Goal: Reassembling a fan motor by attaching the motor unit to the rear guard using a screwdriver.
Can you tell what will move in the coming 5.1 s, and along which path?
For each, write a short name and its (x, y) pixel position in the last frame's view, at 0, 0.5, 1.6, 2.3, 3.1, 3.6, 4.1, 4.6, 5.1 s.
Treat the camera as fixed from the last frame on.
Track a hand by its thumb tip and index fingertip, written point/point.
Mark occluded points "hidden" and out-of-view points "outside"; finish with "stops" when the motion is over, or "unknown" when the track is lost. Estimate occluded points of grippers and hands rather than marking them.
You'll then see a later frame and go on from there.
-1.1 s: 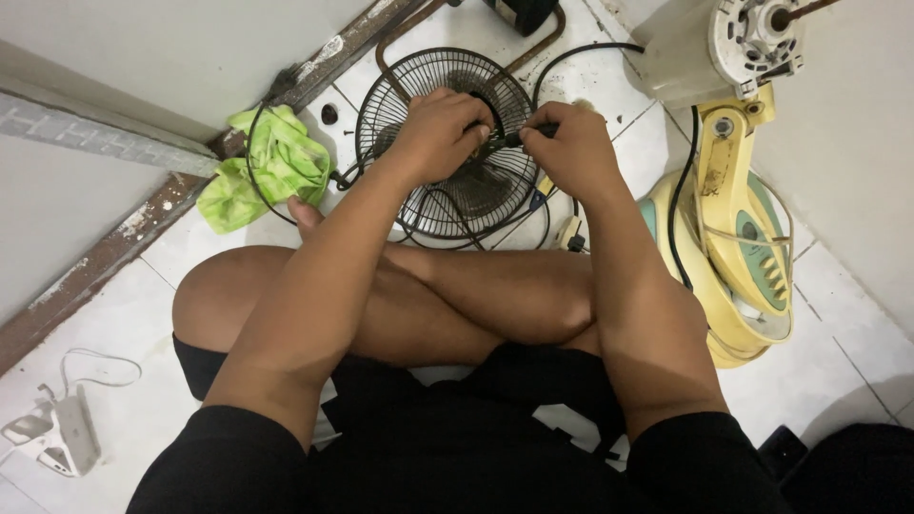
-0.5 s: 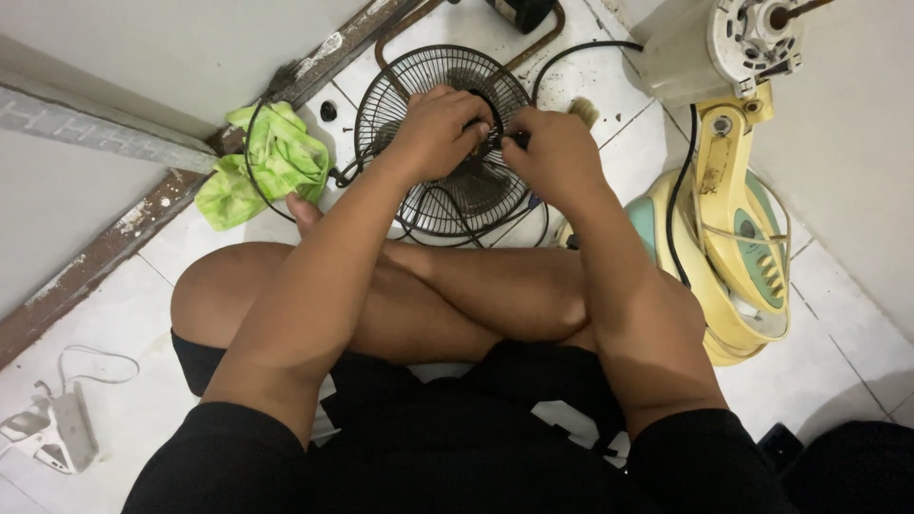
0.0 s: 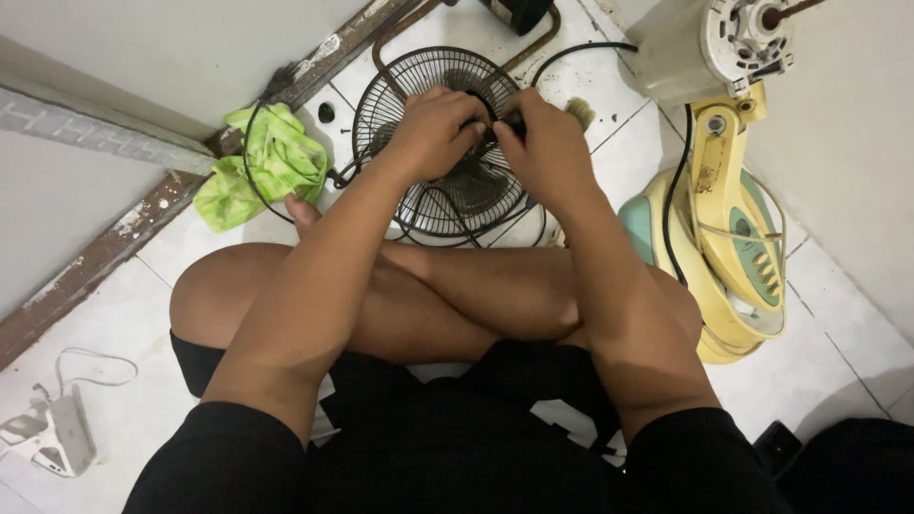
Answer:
left hand: (476, 131)/(479, 124) (479, 128)/(480, 125) (475, 131)/(479, 124) (477, 143)/(498, 101) (495, 148)/(525, 105) (504, 143)/(497, 132) (493, 132)/(495, 107) (492, 145)/(506, 96) (487, 148)/(505, 90)
right hand: (503, 132)/(512, 113) (496, 123)/(508, 105) (485, 127)/(515, 90) (513, 138)/(502, 89) (519, 127)/(503, 116) (507, 130)/(504, 112) (493, 130)/(510, 104) (511, 146)/(500, 104) (507, 142)/(484, 119)

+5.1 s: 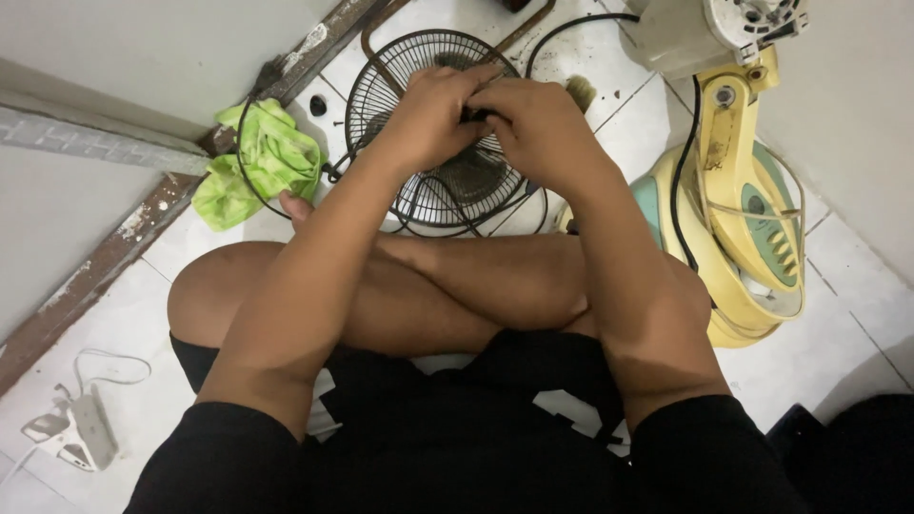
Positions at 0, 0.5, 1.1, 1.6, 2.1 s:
right hand: (497, 127)/(471, 103) (495, 128)/(468, 94) (502, 114)/(488, 95) (493, 131)/(472, 105) (493, 117)/(474, 93)

